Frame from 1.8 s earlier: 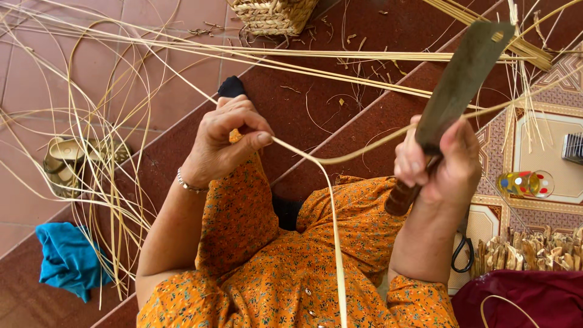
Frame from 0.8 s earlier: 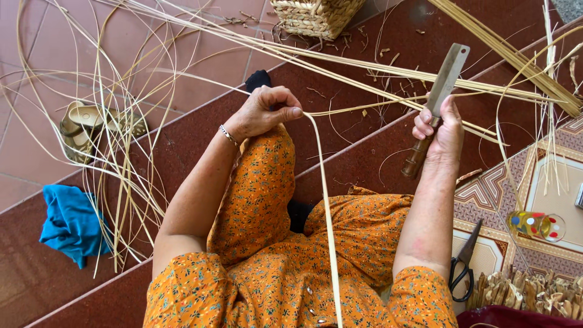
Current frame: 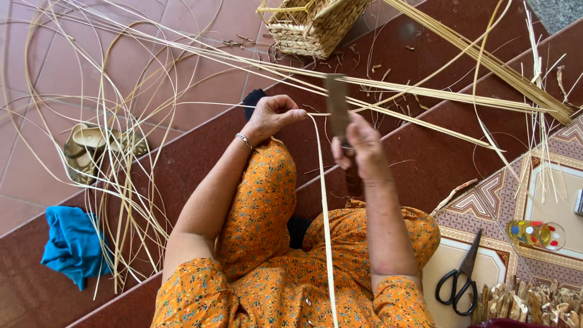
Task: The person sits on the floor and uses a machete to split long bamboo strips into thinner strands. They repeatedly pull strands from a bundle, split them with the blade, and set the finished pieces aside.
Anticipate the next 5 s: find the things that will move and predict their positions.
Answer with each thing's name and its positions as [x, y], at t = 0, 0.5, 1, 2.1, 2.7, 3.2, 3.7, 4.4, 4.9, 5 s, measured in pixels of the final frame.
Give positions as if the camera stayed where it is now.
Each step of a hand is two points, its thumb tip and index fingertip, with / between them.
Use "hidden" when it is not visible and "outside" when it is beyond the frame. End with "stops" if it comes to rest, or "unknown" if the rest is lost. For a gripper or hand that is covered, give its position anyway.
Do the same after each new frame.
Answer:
machete with wooden handle: [343, 128] [327, 115] [340, 116] [367, 129] [378, 134] [348, 200] outside [415, 164] [413, 123] [411, 120]
long split bamboo strip: [312, 115] [311, 107] [306, 111] [309, 113] [368, 120] [342, 220] [282, 316] [309, 193] [330, 150] [318, 142]
left hand: [302, 114]/[298, 115] [299, 110]/[300, 108] [298, 111]/[300, 110] [296, 108]/[296, 108] [350, 122]/[347, 120] [325, 208]/[320, 201] [264, 310]/[264, 286] [258, 153]/[251, 145] [280, 133]/[277, 129] [279, 127]/[276, 125]
right hand: [359, 127]/[337, 115] [338, 100]/[317, 107] [349, 95]/[329, 101] [381, 107]/[357, 105] [397, 130]/[366, 120] [373, 226]/[337, 214] outside/[279, 306] [414, 197]/[375, 193] [438, 122]/[401, 113] [436, 113]/[402, 106]

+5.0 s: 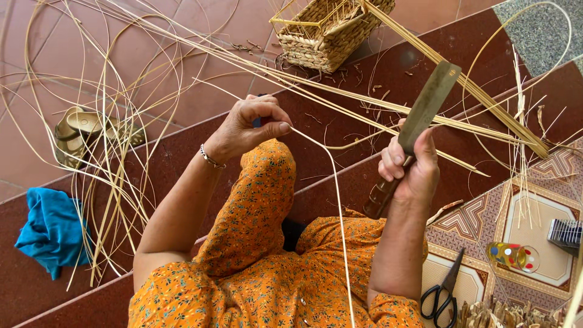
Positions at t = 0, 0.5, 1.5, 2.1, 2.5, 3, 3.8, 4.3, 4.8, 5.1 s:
machete with wooden handle: [413, 137] [404, 130] [326, 132] [342, 137] [342, 135] [343, 133] [339, 137] [340, 135] [337, 123] [299, 137]
long split bamboo strip: [325, 148] [301, 127] [319, 132] [319, 126] [310, 118] [302, 118] [288, 113] [283, 100] [230, 86] [204, 97]
left hand: [291, 130]/[288, 128] [289, 126]/[288, 125] [309, 131]/[303, 131] [308, 124]/[300, 123] [305, 118]/[300, 115] [299, 116]/[291, 113] [288, 111]/[285, 107] [282, 98]/[279, 106] [217, 78]/[224, 90] [204, 98]/[208, 104]
right hand: [436, 132]/[405, 124] [420, 122]/[399, 120] [337, 135]/[319, 142] [352, 122]/[337, 124] [352, 115]/[338, 114] [351, 113]/[340, 111] [346, 110]/[339, 107] [349, 109]/[343, 105] [341, 107]/[332, 102] [305, 133]/[299, 125]

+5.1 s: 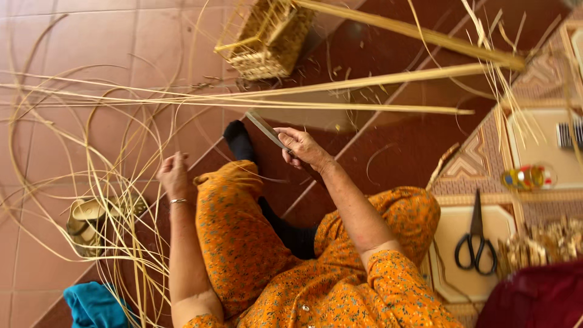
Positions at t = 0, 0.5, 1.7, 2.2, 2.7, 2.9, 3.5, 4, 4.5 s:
machete with wooden handle: [278, 141] [346, 164] [380, 140] [365, 154] [382, 164] stops
long curved bamboo strip: hidden [482, 145] [482, 145] [423, 78] [432, 134] [383, 144] [322, 143] [352, 132] [320, 136]
left hand: [177, 143]/[183, 146] [44, 204]/[39, 203] [333, 99]/[327, 70] [344, 67]/[342, 68] [252, 130]/[245, 128] [186, 146]/[178, 148] [343, 132]/[346, 113] [409, 142]/[415, 139] [359, 145]/[362, 143]
right hand: [281, 136]/[275, 130] [352, 155]/[334, 153] [371, 143]/[397, 135] [358, 154]/[385, 142] [424, 138]/[403, 121] [421, 133]/[415, 124] [338, 155]/[334, 147] [307, 175]/[309, 174] [481, 193]/[491, 195]

